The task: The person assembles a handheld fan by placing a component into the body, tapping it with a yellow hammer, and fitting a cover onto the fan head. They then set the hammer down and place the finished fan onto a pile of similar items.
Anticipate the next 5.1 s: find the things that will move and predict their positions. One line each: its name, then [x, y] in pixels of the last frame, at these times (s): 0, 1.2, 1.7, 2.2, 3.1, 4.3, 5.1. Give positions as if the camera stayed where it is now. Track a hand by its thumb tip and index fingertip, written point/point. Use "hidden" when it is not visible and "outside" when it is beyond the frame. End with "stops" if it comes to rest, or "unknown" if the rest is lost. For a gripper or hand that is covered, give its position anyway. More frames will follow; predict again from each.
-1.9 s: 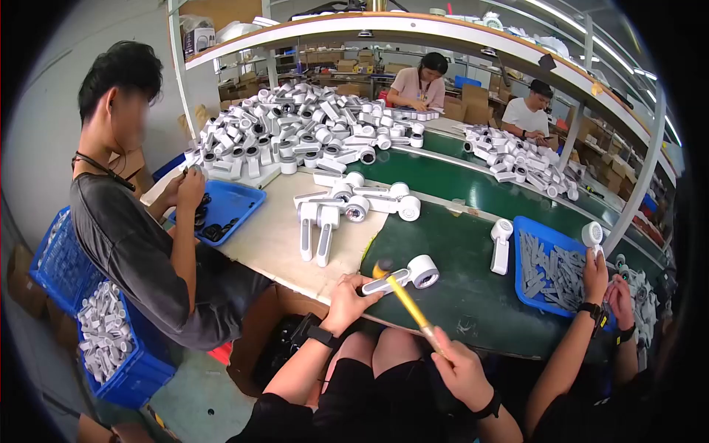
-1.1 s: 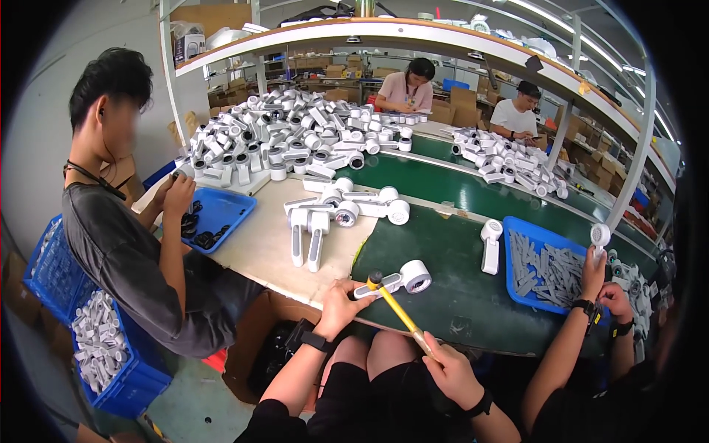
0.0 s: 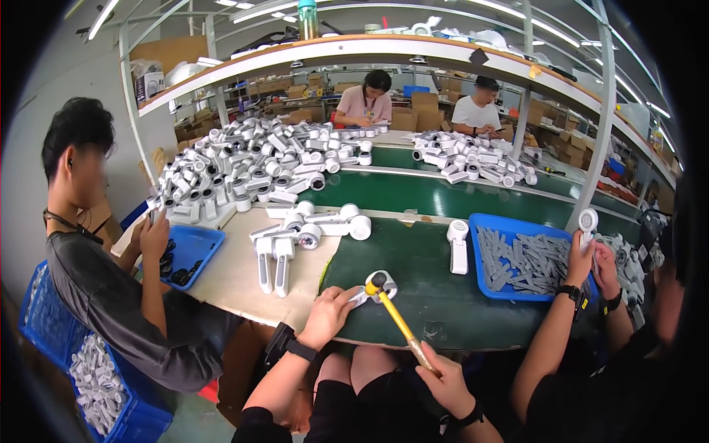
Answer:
yellow hammer: [401, 323] [479, 350] [426, 335] [421, 305] [387, 325] [425, 309] [417, 322]
white handheld fan: [368, 291] [289, 278] stops
white handheld fan: [459, 246] [462, 251] [396, 297] [382, 302] [384, 300] [383, 303] [370, 300]
left hand: [352, 307]/[355, 290] [451, 280]/[451, 266] [370, 312]/[370, 299] [370, 316]/[362, 305] [371, 315]/[361, 303] [369, 319]/[361, 307] [336, 297]/[357, 303]
right hand: [418, 372]/[424, 343] [473, 402]/[489, 378] [444, 383]/[454, 356] [439, 366]/[445, 336] [419, 372]/[416, 344] [444, 363]/[448, 335] [437, 378]/[443, 349]

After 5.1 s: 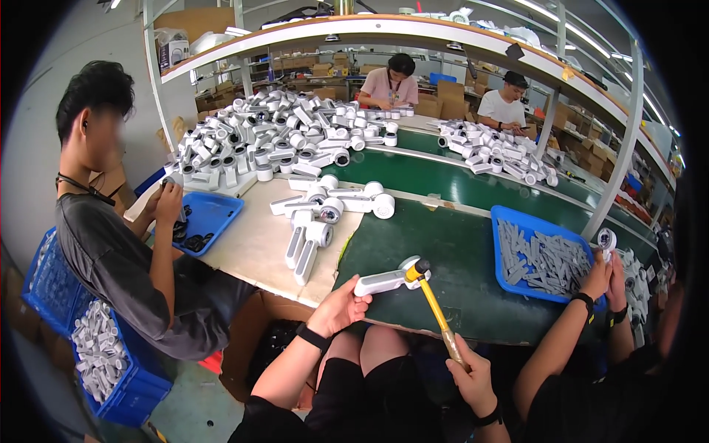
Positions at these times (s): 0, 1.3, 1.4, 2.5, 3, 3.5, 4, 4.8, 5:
yellow hammer: [434, 307] [423, 293] [425, 291] [407, 303] [400, 309] [417, 300] [459, 316] [476, 331] [455, 324]
white handheld fan: [392, 279] [383, 279] [383, 279] [384, 281] [384, 280] [385, 279] [319, 238] stops
white handheld fan: hidden [460, 247] [460, 247] [460, 247] [460, 247] [460, 247] [460, 247] [446, 265] [428, 284]
left hand: [356, 274]/[375, 283] [369, 298]/[362, 287] [369, 297]/[362, 287] [369, 297]/[362, 287] [368, 298]/[360, 289] [366, 294]/[357, 285] [313, 262]/[300, 249] [435, 296]/[442, 272] [405, 300]/[404, 283]
right hand: [448, 366]/[457, 337] [440, 349]/[445, 320] [443, 347]/[447, 319] [430, 356]/[434, 327] [424, 362]/[428, 333] [436, 355]/[441, 327] [460, 370]/[472, 344] [472, 388]/[486, 363] [459, 381]/[470, 356]

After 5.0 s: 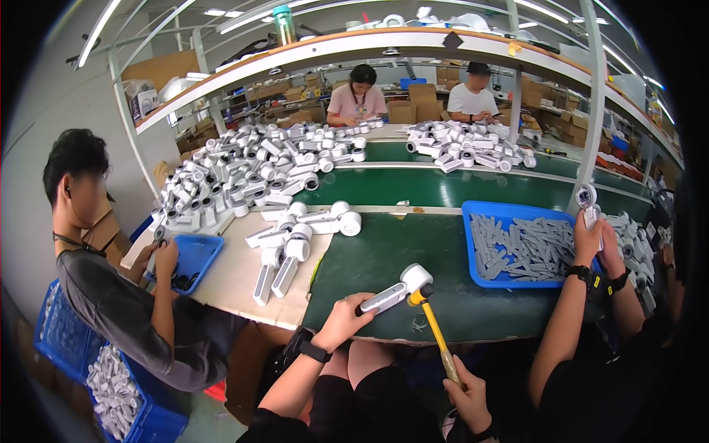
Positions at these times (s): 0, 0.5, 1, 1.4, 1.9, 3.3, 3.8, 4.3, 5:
yellow hammer: [434, 329] [417, 308] [416, 315] [422, 308] [421, 305] [396, 318] [418, 314] [427, 311] [419, 315]
white handheld fan: [394, 293] [390, 295] [388, 294] [393, 291] [396, 289] [394, 293] [394, 294] [396, 293] [372, 292]
left hand: [379, 312]/[377, 295] [373, 313]/[365, 306] [373, 312]/[365, 305] [382, 307]/[375, 299] [388, 303]/[381, 295] [378, 312]/[371, 301] [377, 313]/[371, 302] [370, 314]/[364, 303] [343, 302]/[347, 301]
right hand: [446, 385]/[455, 359] [441, 364]/[444, 334] [446, 364]/[448, 335] [444, 363]/[447, 333] [444, 360]/[444, 330] [428, 368]/[426, 341] [441, 365]/[443, 335] [444, 361]/[448, 334] [438, 369]/[444, 338]

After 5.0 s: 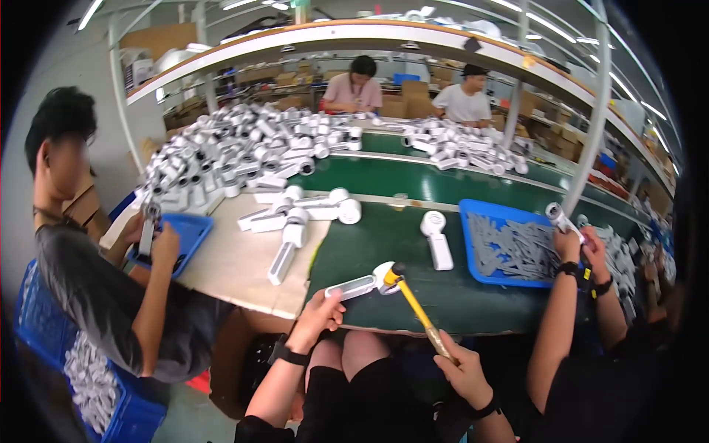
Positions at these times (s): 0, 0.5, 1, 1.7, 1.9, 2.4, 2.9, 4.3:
yellow hammer: [415, 307] [378, 304] [361, 312] [391, 299] [392, 299] [391, 310] [457, 309] [408, 291]
white handheld fan: [368, 284] [353, 287] [355, 286] [358, 285] [357, 286] [337, 271] [264, 261] [264, 261]
white handheld fan: [438, 240] [438, 240] [438, 240] [438, 240] [438, 240] [438, 240] [438, 240] [372, 283]
left hand: [336, 293]/[338, 293] [340, 303]/[333, 294] [343, 303]/[331, 293] [343, 304]/[334, 295] [343, 302]/[334, 294] [328, 283]/[322, 274] [339, 264]/[338, 249] [356, 302]/[350, 292]
right hand: [434, 361]/[440, 330] [412, 353]/[410, 323] [400, 358]/[396, 328] [417, 345]/[415, 318] [416, 346]/[414, 318] [420, 360]/[422, 331] [457, 370]/[467, 343] [434, 350]/[435, 320]

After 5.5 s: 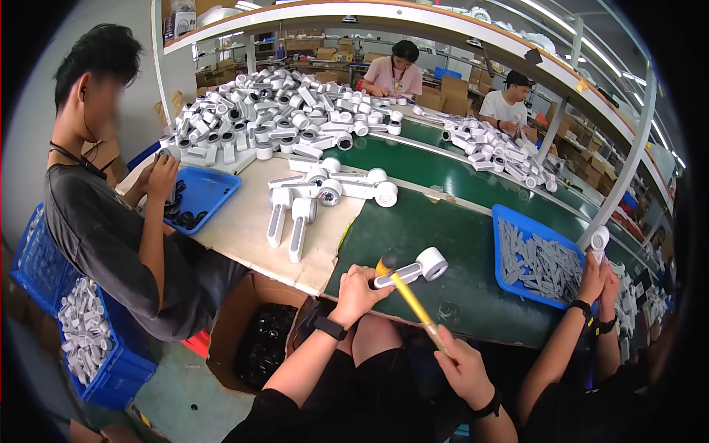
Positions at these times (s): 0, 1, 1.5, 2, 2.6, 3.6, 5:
yellow hammer: [412, 301] [443, 293] [450, 291] [408, 291] [392, 288] [409, 275] [476, 325]
white handheld fan: [410, 272] [411, 272] [403, 271] [372, 263] [371, 263] [372, 262] [308, 226]
left hand: [389, 288]/[380, 277] [387, 289]/[382, 276] [385, 280]/[382, 268] [357, 281]/[349, 274] [357, 281]/[348, 274] [357, 282]/[348, 274] [438, 280]/[446, 270]
right hand: [437, 358]/[440, 327] [455, 344]/[463, 315] [458, 350]/[468, 323] [435, 348]/[440, 317] [416, 344]/[418, 315] [428, 330]/[432, 301] [465, 379]/[480, 356]

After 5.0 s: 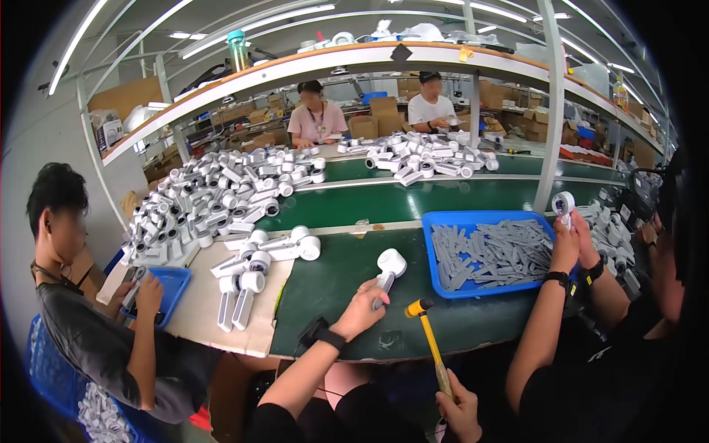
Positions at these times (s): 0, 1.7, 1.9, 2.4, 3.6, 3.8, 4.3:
yellow hammer: [431, 341] [381, 331] [350, 324] [334, 331] [353, 323] [339, 330] [364, 314]
white handheld fan: [385, 278] [313, 313] [311, 314] [311, 315] [312, 314] [316, 313] [317, 313]
left hand: [381, 310]/[384, 299] [320, 327]/[313, 319] [314, 329]/[305, 321] stops
right hand: [437, 396]/[447, 369] [409, 383]/[411, 354] [387, 373]/[383, 343] [376, 373]/[368, 345] [383, 372]/[377, 342] [374, 377]/[366, 350] [395, 363]/[391, 337]

